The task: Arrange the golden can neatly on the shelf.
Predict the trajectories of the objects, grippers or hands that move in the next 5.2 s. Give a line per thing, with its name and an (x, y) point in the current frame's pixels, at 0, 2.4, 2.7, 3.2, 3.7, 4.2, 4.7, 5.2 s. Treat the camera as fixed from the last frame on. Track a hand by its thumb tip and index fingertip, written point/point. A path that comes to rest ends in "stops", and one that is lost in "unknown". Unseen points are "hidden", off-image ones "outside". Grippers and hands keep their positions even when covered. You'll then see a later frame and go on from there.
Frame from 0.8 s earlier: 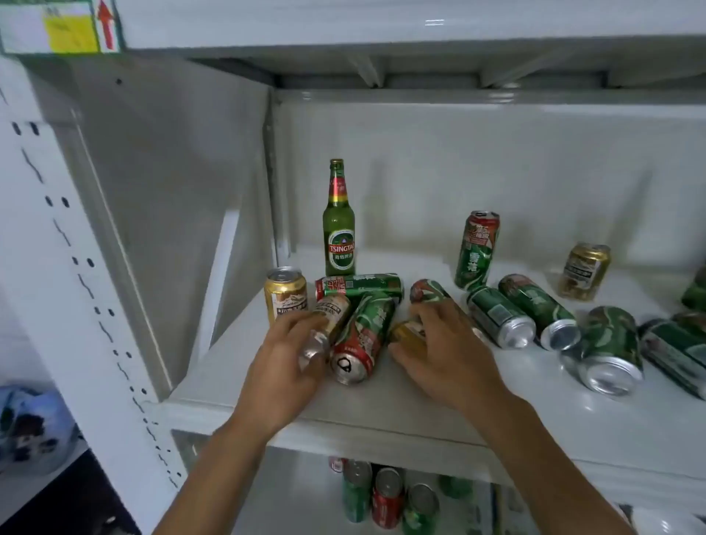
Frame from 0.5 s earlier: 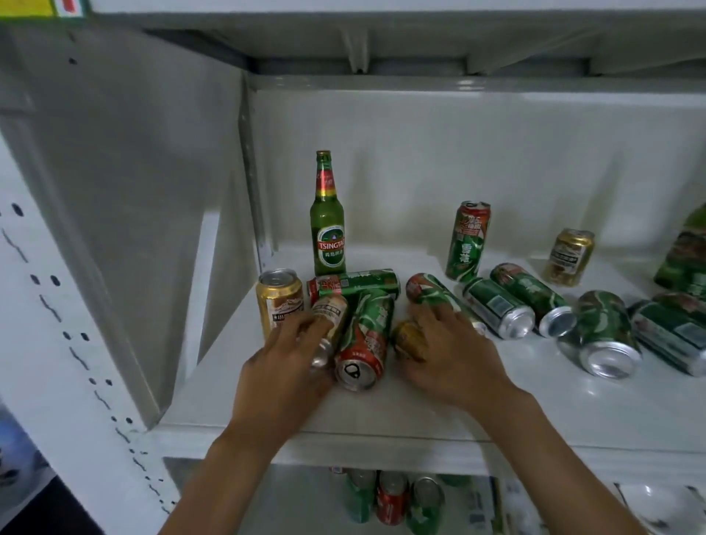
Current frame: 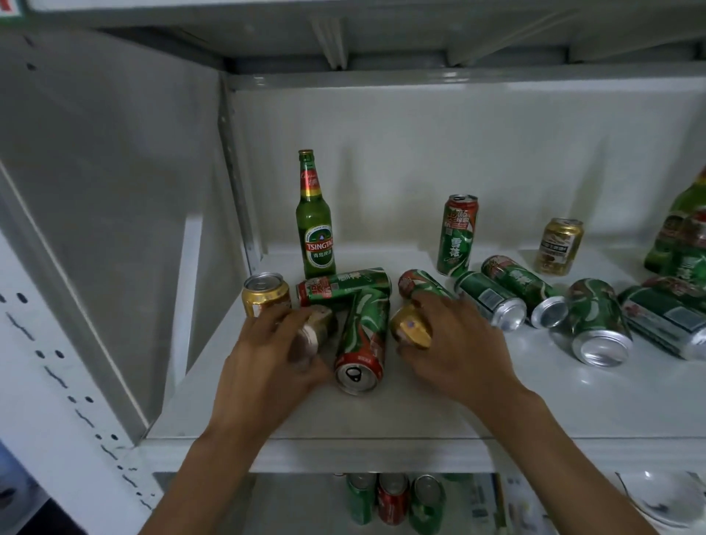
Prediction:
golden can: (312, 331) (264, 345) (264, 345) (264, 345) (264, 345) (264, 345) (264, 345) hidden
golden can: (411, 328) (302, 320) stops
golden can: (559, 246) (559, 246) (561, 244) (580, 215) (507, 267) (334, 368) (322, 369) (322, 369)
tall green and red can: (363, 339) (363, 339) (375, 342) (374, 316) (385, 299) (391, 285) (395, 292) (400, 287)
left hand: (319, 364)/(309, 315) (409, 352)/(390, 325) (427, 395)/(401, 346) (409, 321)/(402, 279) (422, 257)/(417, 240) (409, 257)/(413, 231) (429, 264)/(430, 232) (559, 278)/(558, 251)
right hand: (405, 346)/(412, 301) (553, 232)/(577, 205) (547, 245)/(566, 223) (563, 212)/(586, 185) (499, 273)/(504, 222) (312, 382)/(327, 313) (428, 343)/(432, 309) outside

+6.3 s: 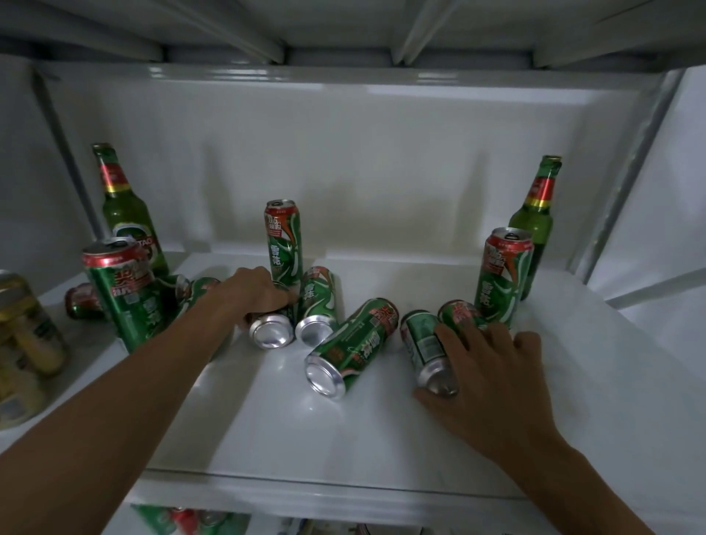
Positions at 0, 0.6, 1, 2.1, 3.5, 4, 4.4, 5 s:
short green can: (272, 320) (271, 298) (268, 304) (271, 311) stops
tall green and red can: (352, 346) (352, 346) (352, 346) (352, 346) (344, 339) (355, 328) stops
short green can: (429, 352) (426, 329) (411, 326) stops
tall green and red can: (461, 320) (461, 320) (461, 320) (461, 320) (494, 344) (522, 332) (533, 334) (498, 347)
left hand: (302, 295)/(268, 300) (284, 300)/(261, 252) (281, 315)/(255, 267) (310, 288)/(308, 239) (376, 288)/(369, 289) (359, 288)/(349, 270) (346, 297)/(331, 278) (230, 269)/(234, 252)
right hand: (427, 398)/(454, 346) (409, 313)/(435, 318) (383, 313)/(414, 284) (402, 300)/(415, 272) (468, 328)/(479, 281) (504, 333)/(546, 264) (512, 341)/(566, 278) unknown

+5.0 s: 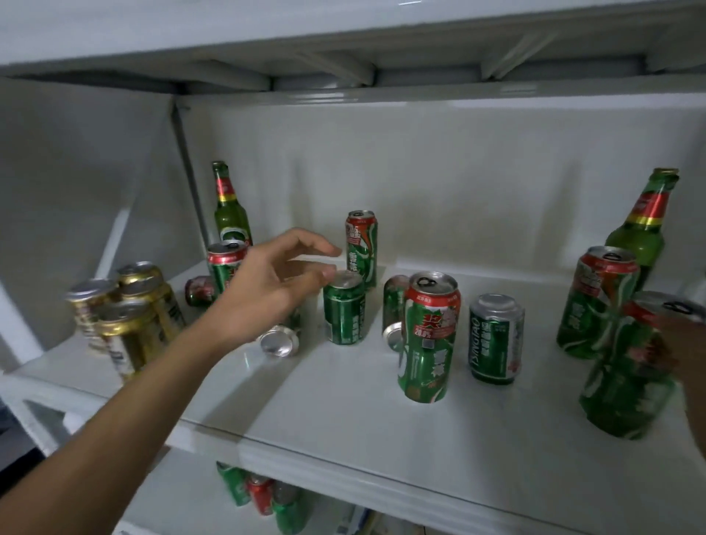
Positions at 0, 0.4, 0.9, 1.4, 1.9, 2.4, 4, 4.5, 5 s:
tall green and red can: (203, 291) (203, 291) hidden hidden hidden hidden hidden hidden (236, 240)
tall green and red can: (281, 331) (281, 331) (281, 331) (285, 316) (292, 308) (310, 269) stops
tall green and red can: (395, 312) (395, 312) (395, 312) (399, 315) (400, 298) (404, 279) (408, 283) stops
short green can: (495, 339) (495, 339) (495, 339) (495, 339) (495, 339) (495, 339) hidden (509, 329) (488, 328)
tall green and red can: (594, 375) (558, 382) stops
left hand: (330, 272)/(333, 257) (285, 225)/(289, 223) (309, 269)/(298, 260) (320, 288)/(298, 285) (321, 286)/(306, 275) (316, 261)/(313, 232) unknown

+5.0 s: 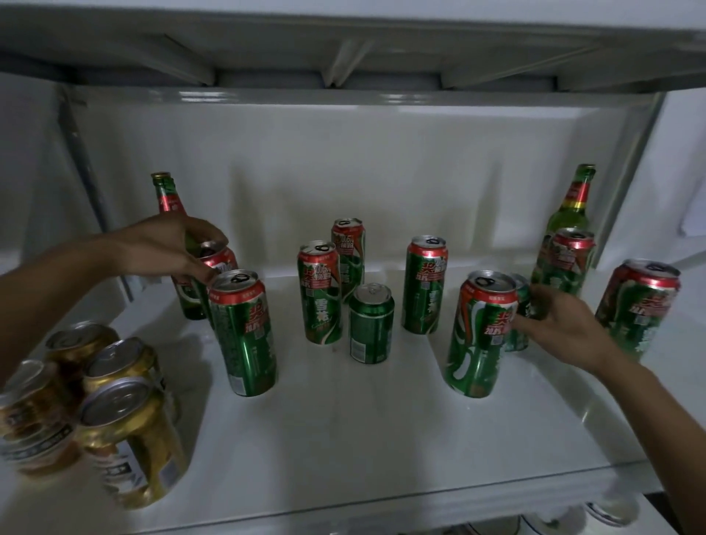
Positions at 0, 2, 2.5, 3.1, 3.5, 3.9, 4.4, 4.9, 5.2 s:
golden can: (31, 419) (31, 419) (4, 429) (12, 452) (1, 450) outside (5, 449) (3, 450) outside
golden can: (130, 443) (130, 443) (127, 444) (137, 440) (135, 440) (113, 449) (92, 439) (79, 445) (57, 445)
tall green and red can: (217, 270) (228, 290) stops
left hand: (211, 294)/(225, 264) (3, 297)/(2, 259) (31, 406)/(20, 347) (10, 462)/(67, 368) outside/(6, 420) outside outside/(15, 391) (4, 469)/outside outside

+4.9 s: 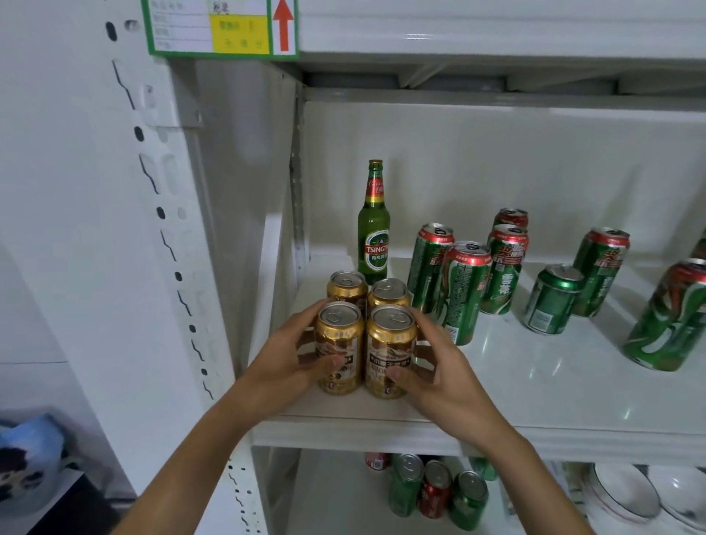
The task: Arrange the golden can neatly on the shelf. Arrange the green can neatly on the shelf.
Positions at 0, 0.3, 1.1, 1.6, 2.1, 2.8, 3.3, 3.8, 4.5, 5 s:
golden can: (389, 296) (389, 296) (390, 297) (393, 315) stops
short green can: (553, 299) (553, 299) (553, 299) (553, 299) (553, 299) (554, 303) (570, 300) outside outside outside
left hand: (341, 360)/(339, 302) (343, 301)/(347, 258) (356, 293)/(366, 276) (373, 275)/(378, 264) (619, 259)/(642, 255) (596, 309)/(578, 268) (618, 326)/(609, 269) outside outside outside
right hand: (387, 366)/(398, 304) (419, 318)/(409, 289) (403, 313)/(376, 281) (431, 303)/(407, 262) outside outside outside outside outside outside

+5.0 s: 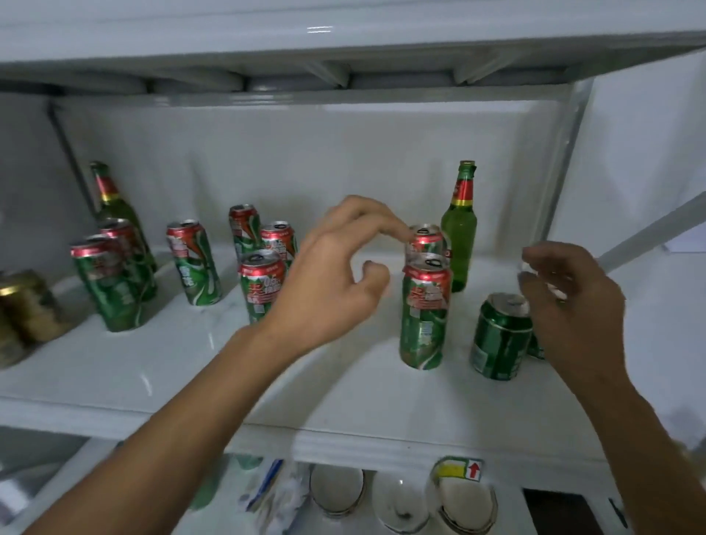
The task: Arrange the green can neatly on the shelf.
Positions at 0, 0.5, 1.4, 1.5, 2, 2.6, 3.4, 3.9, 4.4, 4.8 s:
tall green and red can: (108, 285) (108, 285) (108, 285) (108, 285) (108, 285) (108, 285) (100, 284) (125, 295) (119, 293) (160, 302)
tall green and red can: (263, 285) (267, 305) (192, 283) (186, 286) (182, 287) (175, 287) stops
tall green and red can: (425, 312) (420, 310) (270, 281) (247, 288) (230, 290) stops
tall green and red can: (426, 243) (426, 243) (426, 243) (426, 243) (426, 243) (426, 243) (399, 268) (276, 296) stops
left hand: (370, 268)/(404, 238) (272, 287)/(271, 240) (193, 275)/(202, 229) (187, 277)/(197, 232) (180, 280)/(193, 234) (86, 222)/(93, 185) (98, 276)/(101, 237) (111, 282)/(130, 243) (84, 269)/(118, 244) (129, 247)/(142, 216)
right hand: (525, 277)/(527, 255) (409, 303)/(418, 253) (252, 272)/(269, 234) (229, 277)/(245, 244) (207, 280)/(226, 242) (342, 223)/(358, 215) (367, 254)/(402, 239) (244, 285)/(277, 254) (247, 225)/(283, 248) (245, 222)/(269, 210)

